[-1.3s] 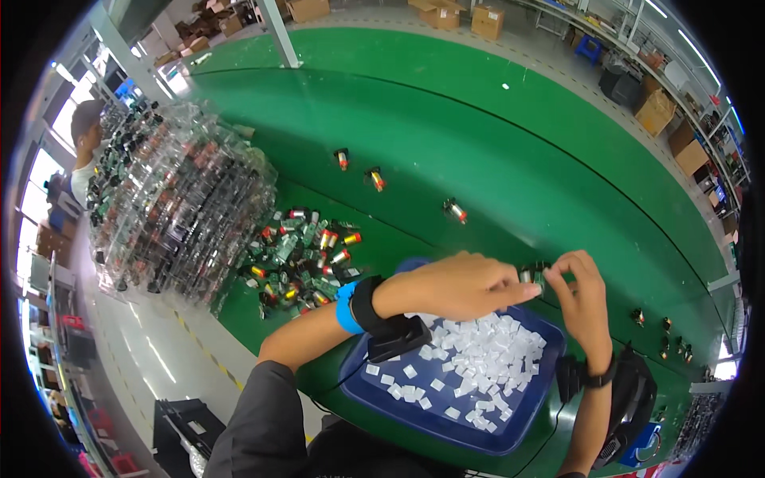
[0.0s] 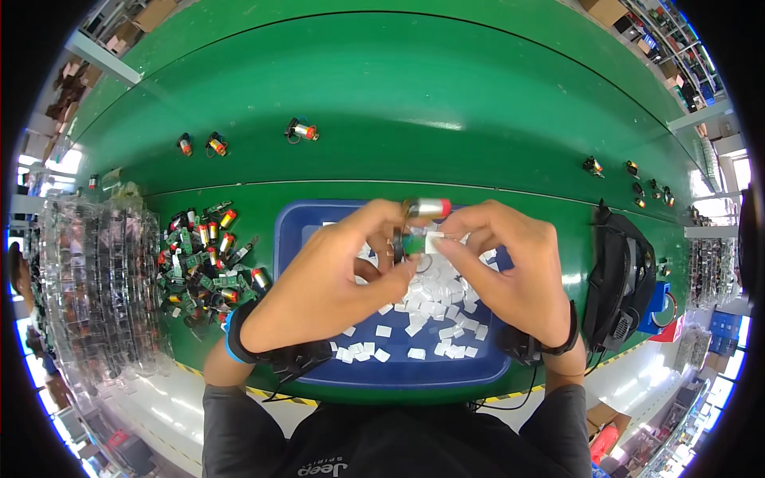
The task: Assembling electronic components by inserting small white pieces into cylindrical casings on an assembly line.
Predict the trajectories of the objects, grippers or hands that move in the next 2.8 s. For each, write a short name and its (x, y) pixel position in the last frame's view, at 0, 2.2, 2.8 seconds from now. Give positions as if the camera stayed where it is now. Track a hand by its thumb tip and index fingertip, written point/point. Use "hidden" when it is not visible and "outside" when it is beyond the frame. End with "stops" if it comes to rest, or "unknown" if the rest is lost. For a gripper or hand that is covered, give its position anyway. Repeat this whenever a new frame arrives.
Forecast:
small circuit board with silver and red cylinder: (417, 227) (431, 255) (435, 254)
left hand: (405, 270)/(421, 216) (429, 280)/(446, 234) (441, 277)/(451, 213)
right hand: (447, 248)/(454, 231) (469, 280)/(456, 251) (470, 282)/(468, 253)

